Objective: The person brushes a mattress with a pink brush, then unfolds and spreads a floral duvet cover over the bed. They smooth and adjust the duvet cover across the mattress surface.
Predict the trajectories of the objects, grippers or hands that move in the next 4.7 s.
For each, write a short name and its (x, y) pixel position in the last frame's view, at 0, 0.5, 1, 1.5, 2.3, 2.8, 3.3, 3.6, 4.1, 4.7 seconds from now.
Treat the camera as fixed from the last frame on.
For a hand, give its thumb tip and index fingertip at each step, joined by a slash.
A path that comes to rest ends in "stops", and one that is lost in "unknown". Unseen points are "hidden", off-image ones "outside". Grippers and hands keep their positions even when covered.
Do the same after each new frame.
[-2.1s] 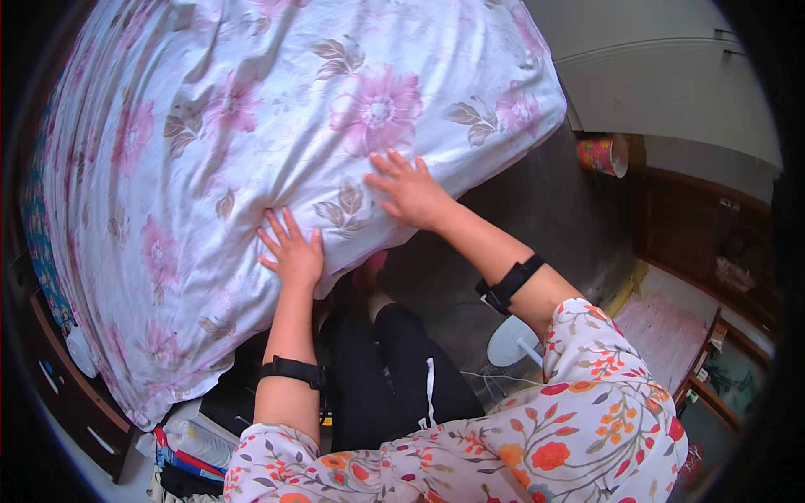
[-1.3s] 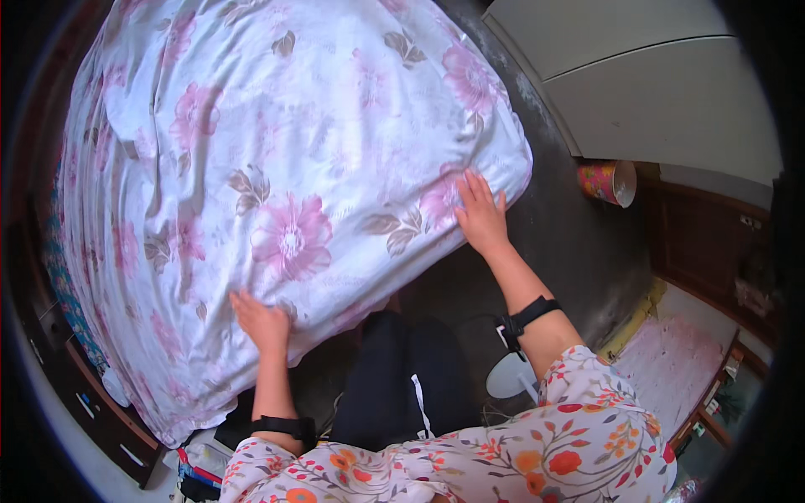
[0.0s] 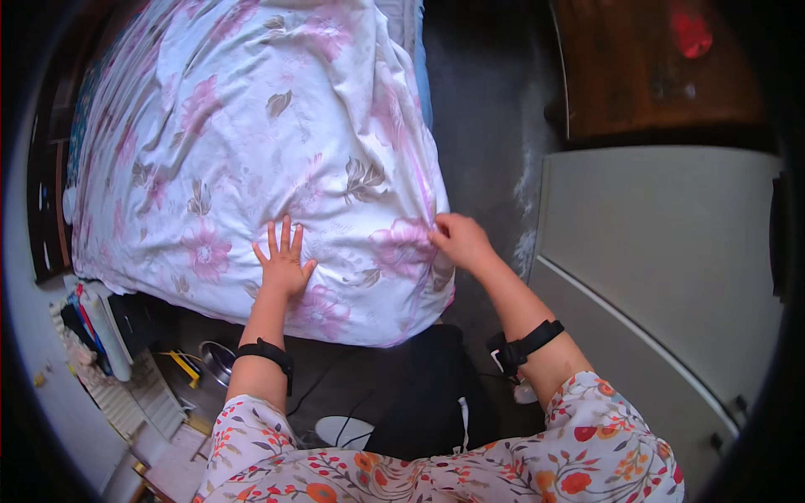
white and pink floral duvet cover: (258, 145) (244, 109) (244, 101) (281, 87) (319, 88) (321, 78) (315, 80) (321, 84) (328, 89) (339, 84)
left hand: (312, 265)/(298, 227) (330, 255)/(300, 233) (438, 160)/(389, 134) (424, 146)/(392, 137) (423, 147)/(386, 136) (379, 138)/(373, 139) (373, 149)/(375, 154) (383, 135)/(381, 137) (389, 129)/(389, 131) (400, 127)/(369, 133)
right hand: (432, 235)/(440, 232) (448, 189)/(446, 188) (392, 67)/(392, 69) (435, 12)/(431, 9) outside outside outside/(383, 13) outside outside outside

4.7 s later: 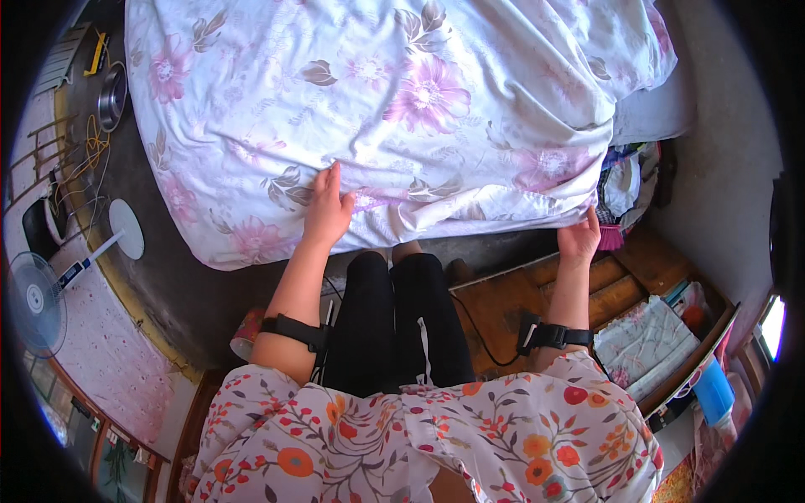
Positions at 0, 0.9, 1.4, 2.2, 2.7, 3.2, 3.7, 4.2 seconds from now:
white and pink floral duvet cover: (377, 113) (397, 94) (394, 59) (428, 28) outside outside outside outside
left hand: (351, 193)/(336, 165) (340, 135)/(320, 114) (340, 101)/(331, 104) (359, 24)/(335, 12) outside outside outside outside
right hand: (592, 206)/(581, 190) (574, 105)/(597, 82) (572, 23)/(571, 21) outside outside outside outside outside

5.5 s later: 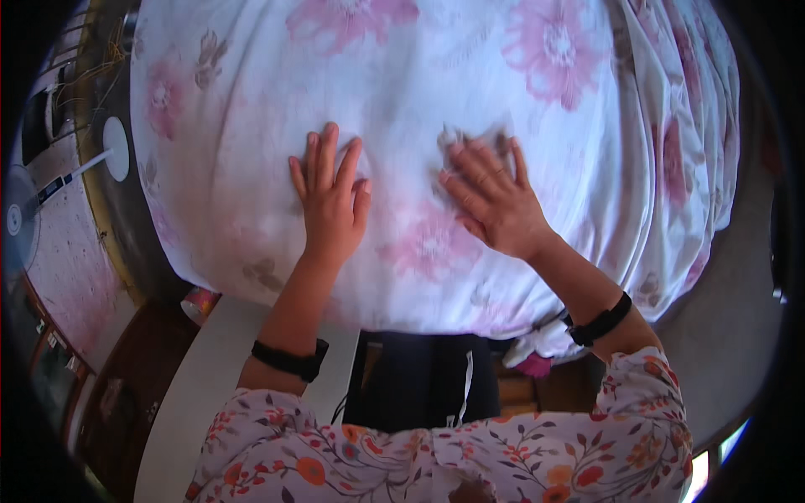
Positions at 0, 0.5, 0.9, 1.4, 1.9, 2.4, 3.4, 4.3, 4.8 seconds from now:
white and pink floral duvet cover: (428, 151) (420, 209) (434, 221) (467, 203) (561, 213) (590, 201) (572, 149) (577, 185) (597, 189)
left hand: (365, 170)/(358, 130) (361, 167)/(349, 126) (381, 239)/(374, 206) (413, 271)/(419, 241) (555, 334)/(575, 305) (512, 315)/(508, 294) (532, 313)/(532, 290) (531, 321)/(531, 290) (535, 308)/(527, 278)
right hand: (476, 188)/(467, 143) (485, 246)/(479, 210) (580, 184)/(592, 154) (526, 327)/(532, 311) (579, 309)/(570, 285) (631, 272)/(621, 253) (613, 268)/(607, 248) (609, 327)/(609, 313) (637, 311)/(633, 302)

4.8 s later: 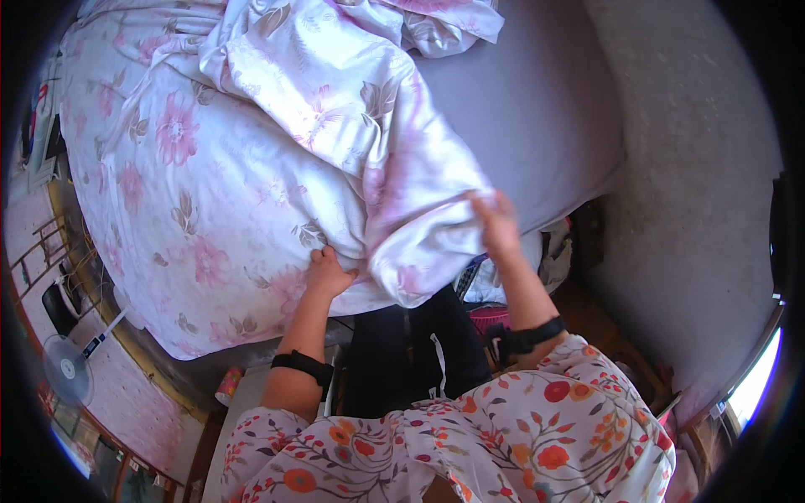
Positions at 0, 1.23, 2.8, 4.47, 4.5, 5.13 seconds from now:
white and pink floral duvet cover: (270, 157) (295, 167) (508, 81) (519, 113) (518, 113) (504, 105)
left hand: (354, 275)/(331, 253) (342, 286)/(339, 274) outside (534, 42)/(540, 18) (532, 47)/(539, 19) (544, 189)/(562, 157)
right hand: (473, 205)/(471, 200) (559, 207)/(568, 201) (613, 171)/(625, 167) (625, 181)/(632, 181) (624, 186)/(630, 186) (624, 193)/(618, 188)

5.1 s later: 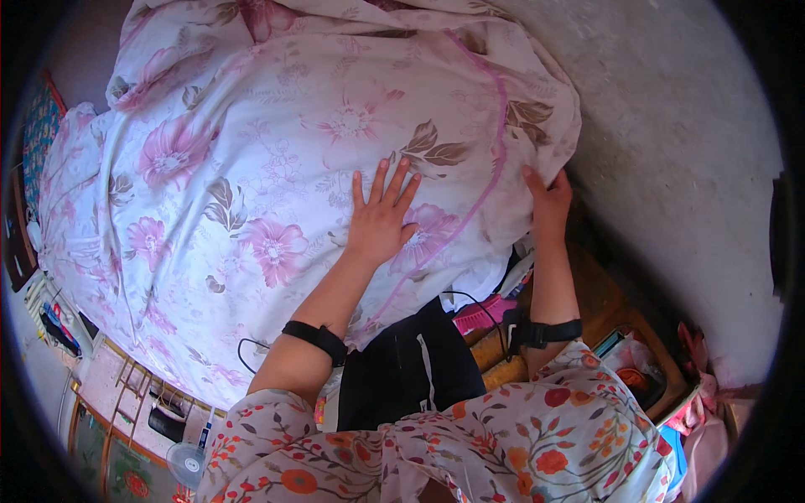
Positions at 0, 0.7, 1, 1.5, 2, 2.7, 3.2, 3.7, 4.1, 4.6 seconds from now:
white and pink floral duvet cover: (302, 182) (303, 185) (303, 182) (299, 183) (304, 182) (293, 181) (282, 179) (319, 158) (324, 143) (285, 120)
left hand: (414, 227)/(418, 177) (414, 226)/(414, 175) (413, 225)/(414, 174) (414, 224)/(415, 174) (415, 223)/(417, 173) (401, 177)/(394, 124) (362, 86)/(349, 51) (369, 16)/outside outside (167, 38)/(158, 56)
right hand: (546, 164)/(541, 151) (596, 178)/(573, 157) (531, 186)/(508, 174) (521, 190)/(514, 175) (575, 172)/(569, 161) (528, 104)/(536, 95) (520, 78)/(518, 66) (527, 150)/(534, 143) (471, 122)/(484, 82) (380, 43)/(382, 10)

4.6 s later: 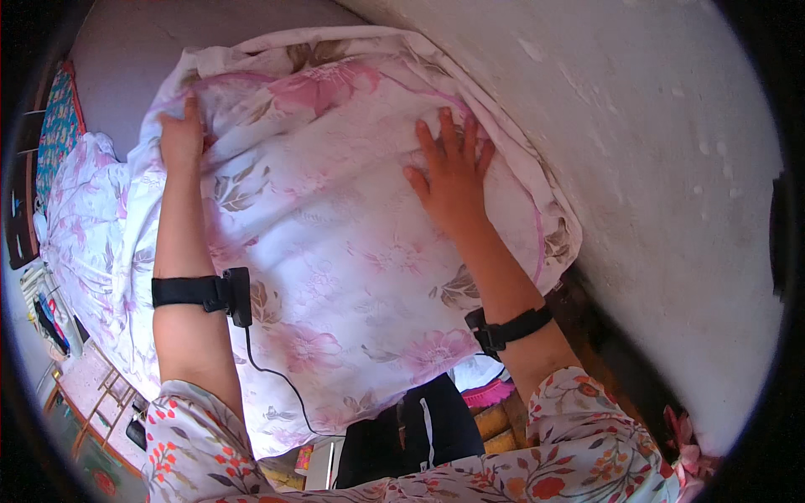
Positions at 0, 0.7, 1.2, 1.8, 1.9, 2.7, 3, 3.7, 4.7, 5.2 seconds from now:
white and pink floral duvet cover: (321, 233) (263, 266) (240, 276) (227, 246) (233, 246) (225, 209) (242, 211) (220, 201) (274, 196) (317, 214)
left hand: (197, 103)/(186, 118) (149, 180)/(154, 185) (138, 186)/(137, 183) (152, 138)/(128, 163) (169, 149)/(144, 164) (101, 79)/(93, 83) (167, 114)/(150, 121) (187, 46)/(202, 60) (315, 77)/(311, 46) (392, 101)/(403, 65)
right hand: (422, 164)/(429, 127) (383, 217)/(379, 189) (418, 191)/(443, 201) (444, 259)/(454, 251) (456, 266)/(465, 241) (307, 39)/outside (300, 86)/(323, 47) (299, 23)/outside (431, 208)/(437, 165) (564, 245)/(569, 228)

